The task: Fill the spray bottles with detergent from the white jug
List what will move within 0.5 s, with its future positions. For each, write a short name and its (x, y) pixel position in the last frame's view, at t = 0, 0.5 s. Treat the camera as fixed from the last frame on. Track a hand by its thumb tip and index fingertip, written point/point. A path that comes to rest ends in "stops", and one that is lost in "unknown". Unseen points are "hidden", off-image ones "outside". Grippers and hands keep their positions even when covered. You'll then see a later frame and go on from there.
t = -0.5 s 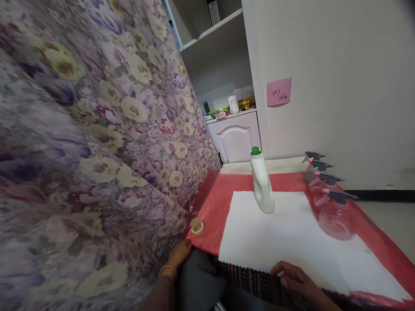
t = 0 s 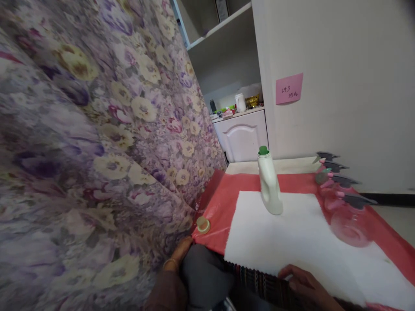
left hand: (199, 236)/(197, 236) (186, 242)/(188, 240)
right hand: (290, 282)/(281, 282) (292, 292)/(279, 290)

